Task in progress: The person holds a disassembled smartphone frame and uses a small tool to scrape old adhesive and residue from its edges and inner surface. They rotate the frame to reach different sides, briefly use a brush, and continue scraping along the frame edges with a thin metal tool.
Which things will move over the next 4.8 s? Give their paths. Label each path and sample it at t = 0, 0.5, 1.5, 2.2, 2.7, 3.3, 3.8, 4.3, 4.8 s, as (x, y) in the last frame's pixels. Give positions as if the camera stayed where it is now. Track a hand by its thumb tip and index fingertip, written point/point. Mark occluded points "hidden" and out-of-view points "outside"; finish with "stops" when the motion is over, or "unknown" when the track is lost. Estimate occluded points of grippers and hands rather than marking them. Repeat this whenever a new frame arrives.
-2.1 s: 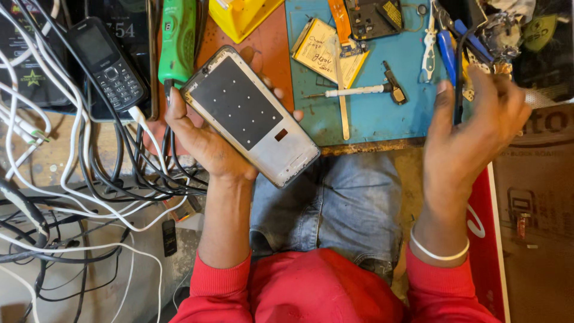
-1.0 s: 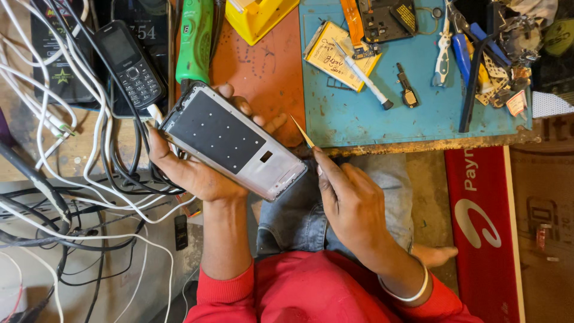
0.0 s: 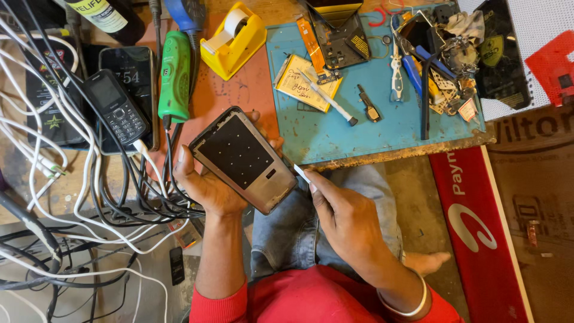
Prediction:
disassembled smartphone frame: (243, 160) (253, 161) (276, 177) (281, 178) (273, 182) (266, 165) (272, 167) (272, 168) (260, 164)
thin metal tweezers: (306, 179) (374, 167) (328, 166) (300, 165) (341, 147) (345, 138) (342, 144) (332, 148) (341, 155)
left hand: (179, 151)/(235, 112) (181, 141)/(248, 108) (214, 141)/(274, 117) (225, 131)/(285, 114) (212, 137)/(279, 122) (207, 129)/(265, 104) (222, 115)/(292, 103) (225, 115)/(294, 109) (206, 116)/(278, 101)
right hand: (312, 190)/(309, 173) (377, 183)/(381, 170) (304, 160)/(314, 151) (278, 156)/(287, 150) (325, 138)/(334, 133) (329, 133)/(338, 131) (325, 127)/(329, 120) (316, 136)/(319, 125) (316, 139)/(323, 131)

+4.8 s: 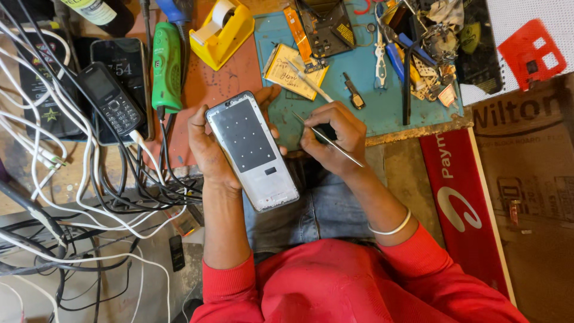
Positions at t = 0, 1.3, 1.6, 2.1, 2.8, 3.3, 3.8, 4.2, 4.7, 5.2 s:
disassembled smartphone frame: (252, 152) (254, 148) (257, 150) (268, 156) (299, 156) (307, 158) stops
thin metal tweezers: (330, 142) (352, 76) (340, 88) (364, 141) (352, 147) (345, 141) (343, 139) (333, 142) (338, 140) (337, 139)
left hand: (199, 106)/(268, 90) (202, 103)/(264, 86) (202, 107)/(261, 87) (214, 110)/(274, 100) (247, 112)/(298, 97) (255, 112)/(292, 109) (257, 112)/(304, 107) (258, 112)/(295, 106) stops
right hand: (306, 126)/(312, 119) (314, 109)/(321, 101) (323, 110)/(319, 108) (350, 113)/(345, 100) (316, 131)/(320, 119) (312, 128)/(324, 119) (301, 133)/(320, 120) (297, 132)/(309, 119) (296, 131)/(316, 118) (295, 130)/(310, 116)

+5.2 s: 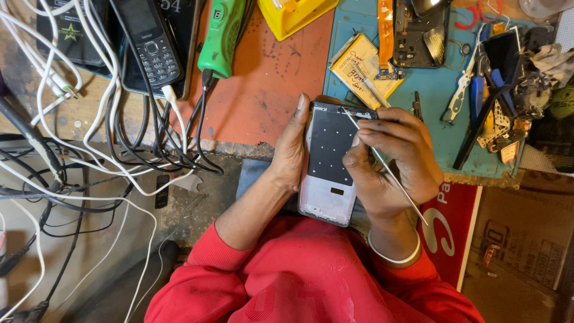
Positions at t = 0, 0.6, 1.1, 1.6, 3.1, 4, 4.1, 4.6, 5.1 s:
disassembled smartphone frame: (334, 163) (334, 164) (329, 155) (319, 134) (323, 147) (345, 135) (344, 135) (331, 138) (316, 139)
thin metal tweezers: (385, 166) (381, 165) (389, 159) (385, 157) (387, 177) (409, 161) (409, 162) (390, 135) (337, 108)
left hand: (299, 97)/(340, 104) (299, 97)/(339, 105) (285, 94)/(333, 95) (256, 96)/(314, 85) (289, 106)/(295, 101) (279, 121)/(271, 95) (291, 136)/(281, 100) (303, 159)/(279, 105) (294, 156)/(264, 130)
right hand: (341, 139)/(364, 130) (339, 139)/(360, 128) (362, 135)/(375, 130) (348, 141)/(367, 137) (350, 156)/(367, 158) (373, 140)/(390, 138) (373, 139)/(391, 137) (347, 124)/(362, 117) (311, 108)/(317, 90)

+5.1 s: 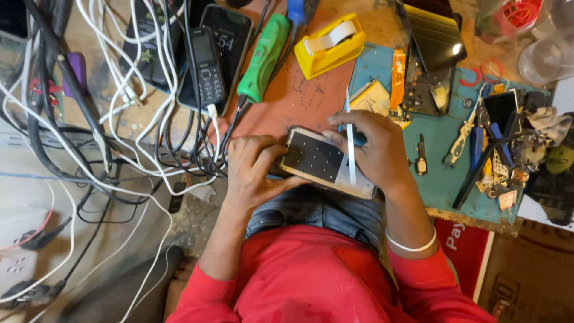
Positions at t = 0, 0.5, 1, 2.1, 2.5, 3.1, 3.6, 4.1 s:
disassembled smartphone frame: (328, 162) (330, 151) (338, 153) (367, 188) (378, 174) (379, 174) (394, 174) (394, 174)
thin metal tweezers: (350, 137) (407, 106) (338, 122) (418, 156) (400, 161) (371, 169) (378, 156) (424, 171)
small white-handled brush tool: (385, 131) (385, 131) (385, 131) (385, 131) (402, 130) stops
left hand: (306, 176)/(284, 149) (307, 173)/(273, 154) (318, 175)/(283, 153) (337, 202)/(312, 173) (353, 193)/(324, 166) (329, 190)/(317, 155) (310, 197)/(286, 123) (195, 134)/(229, 115)
right hand: (327, 135)/(334, 120) (381, 129)/(382, 106) (342, 131)/(344, 117) (408, 164)/(428, 151) (394, 145)/(418, 125) (376, 176)/(381, 166) (379, 171)/(387, 159) (420, 184)/(431, 165)

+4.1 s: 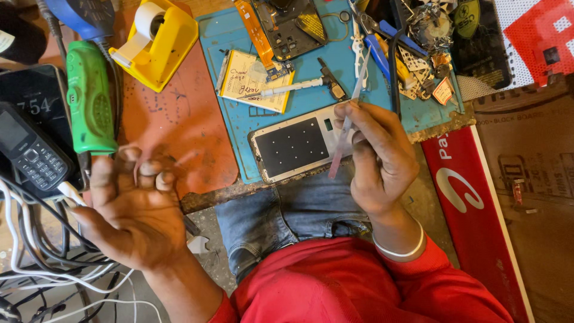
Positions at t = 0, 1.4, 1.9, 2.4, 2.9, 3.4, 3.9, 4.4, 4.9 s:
disassembled smartphone frame: (309, 142) (309, 142) (309, 142) (309, 142) (297, 142) (297, 143) (298, 139) (301, 143) (298, 144)
thin metal tweezers: (350, 117) (341, 155) (331, 161) (339, 162) (288, 150) (293, 148) (287, 158) (310, 143) (401, 109)
left hand: (84, 223)/(117, 178) (286, 205)/(242, 174) (263, 193)/(231, 174) (266, 186)/(209, 138) (270, 185)/(232, 131) (269, 183)/(239, 153) (272, 179)/(258, 177) (278, 178)/(259, 179) (279, 175)/(253, 174)
right hand: (356, 131)/(351, 107) (323, 160)/(339, 137) (314, 164)/(329, 139) (323, 156)/(326, 143) (276, 152)/(275, 136) (276, 151)/(276, 136) (264, 148)/(274, 139) (283, 138)/(293, 131) (354, 107)/(378, 105)

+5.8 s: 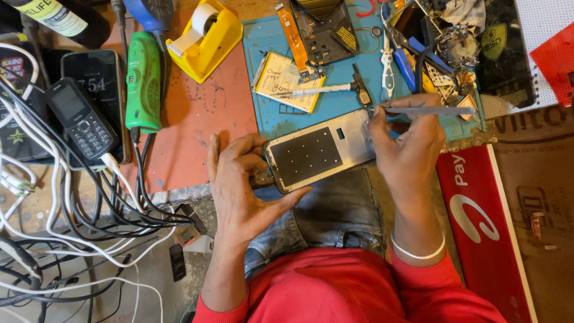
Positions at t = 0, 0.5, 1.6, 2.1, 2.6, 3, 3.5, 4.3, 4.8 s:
disassembled smartphone frame: (322, 150) (323, 147) (329, 156) (329, 156) (328, 154) (329, 154) (279, 146) (263, 109) (272, 100)
thin metal tweezers: (420, 110) (431, 102) (426, 111) (424, 110) (418, 99) (430, 82) (399, 114) (378, 146) (363, 157)
left hand: (305, 185)/(260, 160) (306, 183)/(261, 161) (320, 198)/(291, 148) (322, 200)/(291, 148) (323, 197)/(292, 145) (324, 198)/(292, 146) (266, 171)/(220, 105) (204, 88)/(232, 45) (226, 86)/(289, 74)
right hand: (377, 110)/(399, 107) (382, 104)/(405, 102) (377, 106)/(400, 105) (374, 105)/(395, 105) (373, 103)/(389, 100) (376, 94)/(392, 91) (349, 131)/(363, 118) (338, 147)/(342, 140) (330, 145)/(335, 140)

